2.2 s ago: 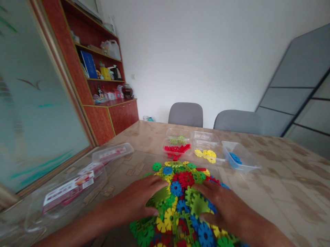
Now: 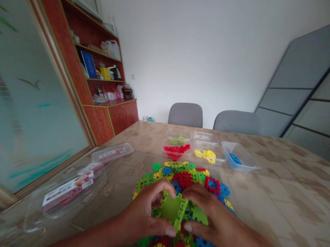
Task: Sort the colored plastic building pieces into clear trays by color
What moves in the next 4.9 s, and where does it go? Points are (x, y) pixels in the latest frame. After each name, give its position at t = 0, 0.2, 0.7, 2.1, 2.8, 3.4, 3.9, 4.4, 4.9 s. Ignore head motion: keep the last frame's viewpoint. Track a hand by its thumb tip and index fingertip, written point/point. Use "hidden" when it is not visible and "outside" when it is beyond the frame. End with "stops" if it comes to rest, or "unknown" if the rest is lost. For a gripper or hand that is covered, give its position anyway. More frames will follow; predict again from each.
light green square piece: (172, 209) (169, 204) (168, 205) (164, 209) (164, 205) (163, 208) (164, 207) (165, 204) (164, 197)
light green square piece: (199, 215) (198, 207) (198, 209) (199, 213) (200, 210) (201, 210) (200, 204) (192, 207) (188, 207)
left hand: (177, 238)/(171, 203) (176, 232)/(168, 199) (170, 225)/(174, 196) (162, 229)/(175, 185) (165, 215)/(174, 187) (158, 230)/(168, 195) (161, 226)/(172, 193) (161, 222)/(172, 190) (161, 210)/(170, 181)
right hand: (185, 229)/(181, 208) (190, 206)/(196, 211) (196, 194)/(197, 197) (194, 194)/(197, 203) (196, 192)/(195, 200) (210, 229)/(195, 195) (213, 217)/(194, 197) (204, 220)/(185, 197) (199, 222)/(184, 201)

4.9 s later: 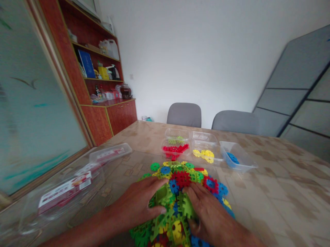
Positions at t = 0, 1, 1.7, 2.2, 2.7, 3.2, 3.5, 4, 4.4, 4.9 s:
light green square piece: (162, 197) (163, 198) (163, 197) (162, 196) (165, 202) (166, 207) (168, 207) (173, 189) (174, 162) (175, 139)
light green square piece: (187, 207) (186, 207) (190, 204) (187, 224) (187, 219) (184, 207) (184, 209) (182, 191) (181, 135) (180, 140)
left hand: (159, 210)/(168, 181) (159, 214)/(168, 184) (160, 214)/(169, 184) (160, 211)/(170, 181) (161, 221)/(174, 186) (162, 230)/(175, 186) (164, 228)/(178, 189) (170, 205)/(179, 178) unknown
right hand: (197, 221)/(182, 200) (191, 221)/(178, 200) (193, 222)/(179, 189) (186, 240)/(180, 214) (192, 243)/(179, 201) (190, 225)/(178, 190) (190, 229)/(177, 201) (188, 205)/(179, 183) (178, 140)/(178, 135) (194, 153)/(192, 154)

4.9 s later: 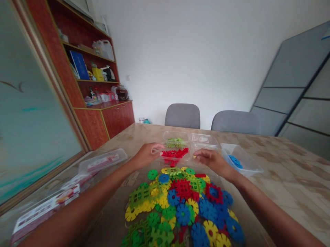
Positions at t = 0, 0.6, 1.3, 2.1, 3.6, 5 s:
red lattice square piece: (183, 189) (183, 189) (184, 205) (193, 219) (192, 224) (194, 206)
blue snowflake disc: (164, 178) (164, 178) (164, 178) (171, 211) (168, 215) (167, 214)
left hand: (165, 153)/(166, 150) (170, 223)/(179, 200) (163, 193)/(171, 174) (170, 203)/(170, 204) (171, 220)/(176, 213) unknown
right hand: (195, 158)/(193, 159) (194, 205)/(190, 205) (189, 198)/(190, 211) (190, 197)/(193, 209) (189, 235)/(188, 217) (191, 194)/(192, 195)

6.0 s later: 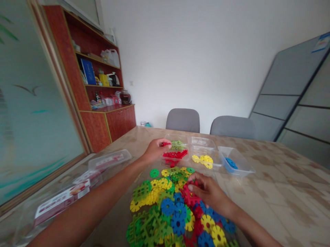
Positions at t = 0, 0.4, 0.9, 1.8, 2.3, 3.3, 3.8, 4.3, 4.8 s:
small red building piece: (166, 144) (171, 155) hidden hidden hidden hidden hidden hidden hidden
red lattice square piece: (190, 194) (191, 193) (185, 160) (177, 155) hidden hidden hidden hidden hidden
blue snowflake disc: (168, 207) (168, 207) (168, 207) (168, 207) (172, 203) (177, 199) (178, 203) (176, 206) (179, 215)
left hand: (173, 145)/(171, 144) (167, 149)/(166, 148) (162, 156)/(164, 156) (175, 194)/(178, 190) (171, 218)/(176, 201) (176, 211)/(181, 200) (181, 224)/(183, 198) (179, 225)/(180, 203) (185, 246)/(190, 220)
right hand: (188, 186)/(190, 186) (188, 185)/(190, 186) (186, 154)/(187, 156) (205, 205)/(202, 204) (196, 208)/(193, 205) (183, 238)/(176, 222) (206, 203)/(209, 210) (205, 207)/(207, 203) (202, 204)/(210, 209)

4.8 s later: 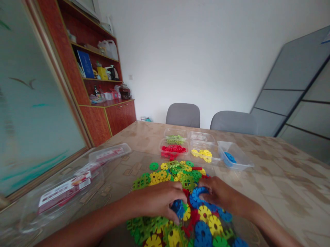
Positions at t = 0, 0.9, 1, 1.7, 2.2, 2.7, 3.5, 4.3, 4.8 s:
blue snowflake disc: (177, 206) (181, 201) (182, 201) (202, 177) (249, 152) (231, 159) hidden hidden hidden
blue snowflake disc: (179, 210) (184, 208) (184, 206) (199, 180) (252, 155) (231, 163) hidden hidden hidden
blue snowflake disc: (200, 193) (192, 197) (191, 198) (208, 175) (258, 154) (230, 157) hidden hidden hidden
green snowflake disc: hidden hidden hidden (183, 201) (183, 201) (183, 201) (183, 201) (166, 211) hidden
green snowflake disc: (220, 242) (220, 242) (220, 242) (220, 242) (220, 242) (220, 242) (220, 242) (215, 238) (196, 206)
left hand: (182, 233)/(187, 210) (175, 208)/(180, 199) (177, 206)/(180, 197) (183, 195)/(189, 181) (182, 193)/(186, 193) (179, 187)/(182, 189) (175, 202)/(183, 194) (163, 229)/(178, 214) outside/(180, 235)
right hand: (199, 196)/(207, 200) (190, 201)/(195, 208) (189, 202)/(193, 208) (202, 177)/(205, 183) (251, 151)/(251, 157) (244, 153)/(241, 151) (207, 199)/(201, 197) outside/(206, 227) (199, 214)/(192, 210)

